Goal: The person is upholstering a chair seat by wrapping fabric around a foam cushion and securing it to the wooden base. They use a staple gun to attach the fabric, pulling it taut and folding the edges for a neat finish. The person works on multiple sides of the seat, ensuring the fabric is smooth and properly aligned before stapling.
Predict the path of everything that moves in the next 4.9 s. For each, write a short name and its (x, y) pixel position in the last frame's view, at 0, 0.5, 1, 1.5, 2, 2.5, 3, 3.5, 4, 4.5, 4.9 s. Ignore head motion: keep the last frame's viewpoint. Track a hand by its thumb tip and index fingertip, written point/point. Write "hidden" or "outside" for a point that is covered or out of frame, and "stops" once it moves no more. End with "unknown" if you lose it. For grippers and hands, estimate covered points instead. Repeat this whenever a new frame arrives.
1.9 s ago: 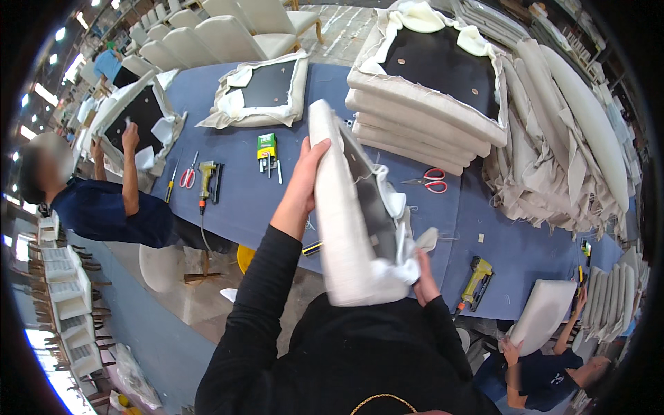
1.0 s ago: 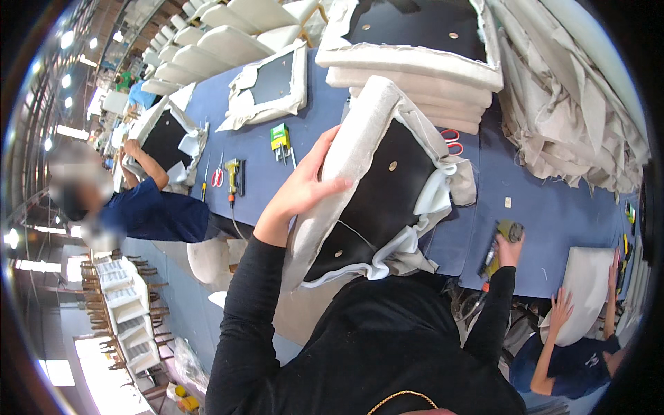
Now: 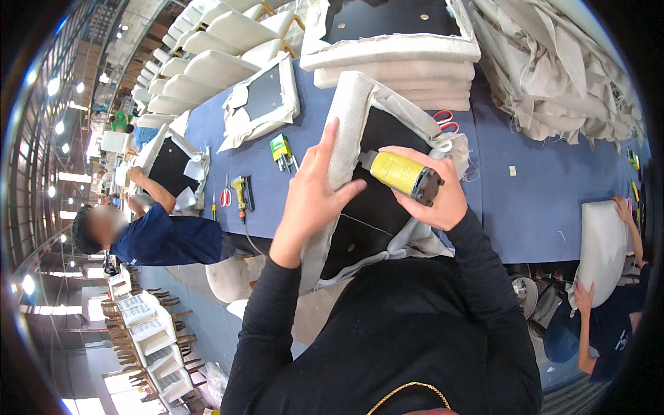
beige fabric-covered seat cushion: (371, 185) (366, 187) (365, 186) (369, 186) (364, 184) (366, 183) (365, 174) (364, 173) (361, 171) (363, 170) (367, 172)
yellow pneumatic staple gun: (405, 175) (393, 179) (395, 174) (393, 184) (391, 179) (379, 188) (371, 195) (373, 189) (351, 204) (351, 213) (353, 230)
left hand: (355, 173)/(333, 117) (326, 155)/(314, 123) (340, 161)/(329, 119) (344, 175)/(335, 118) (327, 167)/(318, 135) (340, 182)/(332, 133) (342, 192)/(333, 133) (335, 186)/(325, 148) (337, 198)/(328, 150) (334, 208)/(330, 151) (333, 216)/(329, 150)
right hand: (401, 194)/(386, 150) (391, 198)/(376, 158) (398, 196)/(379, 154) (389, 207)/(375, 160) (390, 197)/(378, 156) (388, 206)/(375, 160) (382, 214)/(365, 172) (387, 204)/(376, 172) (382, 226)/(361, 179) (378, 236)/(356, 189) (372, 250)/(351, 205)

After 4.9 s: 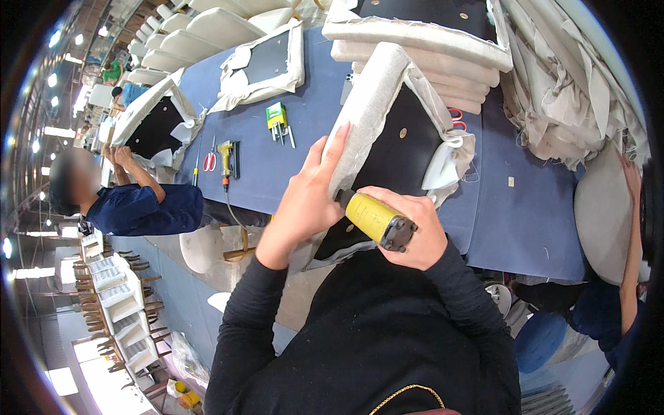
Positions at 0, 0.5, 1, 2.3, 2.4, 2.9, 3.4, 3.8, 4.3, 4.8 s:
beige fabric-covered seat cushion: (382, 156) (368, 163) (372, 157) (382, 169) (391, 167) (448, 176) (434, 176) (389, 150) (392, 151) (394, 146)
yellow pneumatic staple gun: (378, 219) (391, 205) (370, 224) (452, 210) (472, 215) (504, 223) (494, 224) (418, 233) (424, 211) (407, 219)
left hand: (336, 197)/(346, 125) (318, 180)/(315, 147) (328, 201)/(329, 151) (340, 228)/(337, 150) (351, 221)/(351, 149) (422, 157)/(433, 145) (396, 200)/(407, 194) (342, 195)/(357, 189) (322, 164)/(332, 160) (341, 185)/(327, 143)
right hand: (378, 240)/(364, 189) (389, 220)/(376, 180) (370, 243)/(359, 188) (448, 223)/(453, 188) (472, 227)/(479, 198) (498, 232)/(515, 212) (473, 232)/(479, 198) (415, 250)/(408, 206) (419, 228)/(413, 179) (396, 240)/(391, 180)

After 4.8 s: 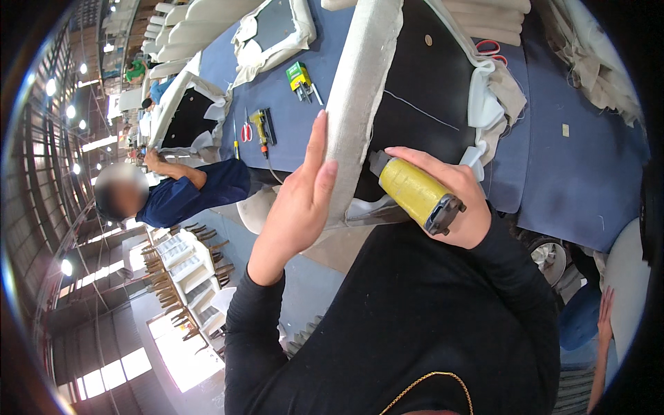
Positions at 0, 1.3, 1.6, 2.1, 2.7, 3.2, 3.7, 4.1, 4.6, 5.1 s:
beige fabric-covered seat cushion: (396, 104) (398, 102) (389, 103) (381, 113) (385, 114) (384, 118) (379, 130) stops
yellow pneumatic staple gun: (418, 193) (408, 213) (411, 204) (401, 217) (395, 221) (391, 235) (403, 243) (391, 250) (401, 255) (390, 262)
left hand: (336, 162)/(318, 115) (351, 197)/(335, 117) (315, 160)/(320, 143) (343, 190)/(327, 135) (346, 203)/(332, 135) (339, 211)/(334, 142) (336, 216)/(330, 154) (339, 219)/(332, 154) (338, 222)/(338, 150) (343, 223)/(337, 149)
right hand: (409, 215)/(393, 149) (403, 237)/(380, 174) (404, 219)/(378, 175) (393, 236)/(368, 180) (385, 244)/(363, 183) (386, 250)/(358, 199) (388, 264)/(370, 201) (377, 268)/(357, 211) (385, 277)/(365, 213) (376, 273)/(358, 220)

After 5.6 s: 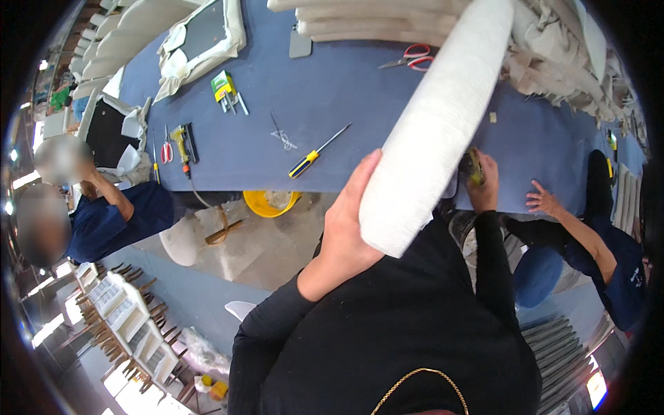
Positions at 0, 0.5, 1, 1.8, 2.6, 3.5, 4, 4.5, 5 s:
beige fabric-covered seat cushion: (438, 127) (543, 143) (557, 157) (484, 176) (454, 140) (466, 142) stops
yellow pneumatic staple gun: (472, 168) (491, 182) stops
left hand: (408, 220)/(369, 149) (492, 195)/(526, 122) (557, 230)/(584, 222) (408, 103)/(400, 106) (425, 122)/(420, 100) (421, 129)/(419, 106) stops
right hand: (473, 176)/(475, 151) (574, 162)/(572, 126) (579, 167)/(563, 132) (558, 178)/(550, 159) (492, 211)/(477, 201) (514, 184)/(503, 194) (515, 203)/(507, 198) (515, 192)/(500, 196) (542, 212)/(519, 196)

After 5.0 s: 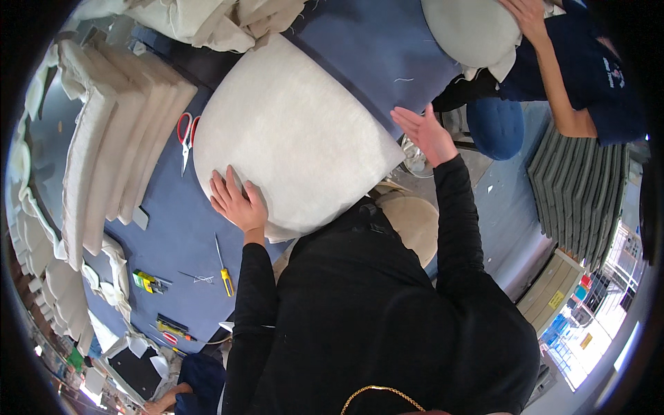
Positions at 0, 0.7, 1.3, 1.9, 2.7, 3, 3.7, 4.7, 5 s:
beige fabric-covered seat cushion: (293, 140) (290, 145) (201, 282) (188, 330) (185, 338) (182, 334) stops
yellow pneumatic staple gun: hidden hidden (308, 190) (308, 190) (332, 136) (327, 131) (201, 398) (221, 394) (223, 393)
left hand: (248, 183)/(228, 167) (237, 185)/(217, 174) (201, 264)/(214, 241) (197, 364)/(199, 340) (241, 365)/(185, 366) (240, 370)/(190, 363) (215, 372)/(183, 365) (233, 364)/(185, 363) (238, 365)/(188, 363)
right hand: (426, 105)/(391, 113) (388, 95)/(370, 112) (232, 326)/(214, 317) (197, 324)/(199, 318) (341, 140)/(333, 123) (344, 133)/(338, 115) (246, 338)/(204, 340) (263, 361)/(217, 354) (266, 362)/(219, 357)

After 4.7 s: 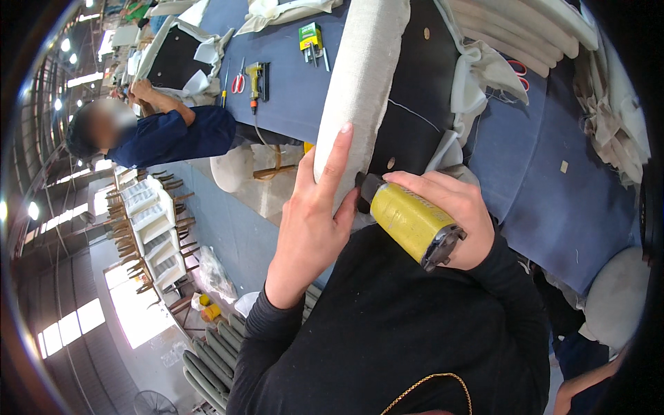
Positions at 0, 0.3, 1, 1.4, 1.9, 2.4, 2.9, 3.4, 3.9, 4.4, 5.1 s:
beige fabric-covered seat cushion: (386, 106) (391, 107) (394, 107) (395, 108) (389, 112) (463, 116) (544, 164) (516, 164) (518, 165) (515, 149) (516, 137)
yellow pneumatic staple gun: (413, 222) (415, 225) (411, 244) (406, 258) (399, 259) (523, 188) hidden hidden hidden hidden hidden
left hand: (350, 192)/(350, 125) (349, 198)/(353, 129) (347, 208)/(356, 131) (345, 213)/(357, 133) (341, 217)/(351, 134) (435, 292)/(459, 192) (461, 202)/(471, 159) (465, 193)/(486, 171) (460, 185)/(474, 164) (452, 188)/(468, 171) (454, 197)/(471, 183)
right hand: (406, 240)/(393, 175) (406, 245)/(393, 180) (401, 260)/(389, 197) (399, 269)/(384, 207) (398, 272)/(382, 212) (521, 177)/(531, 161) (599, 161)/(622, 156) (570, 182)/(561, 170) (550, 247)/(537, 227) (544, 227)/(544, 218) (569, 108)/(580, 109)

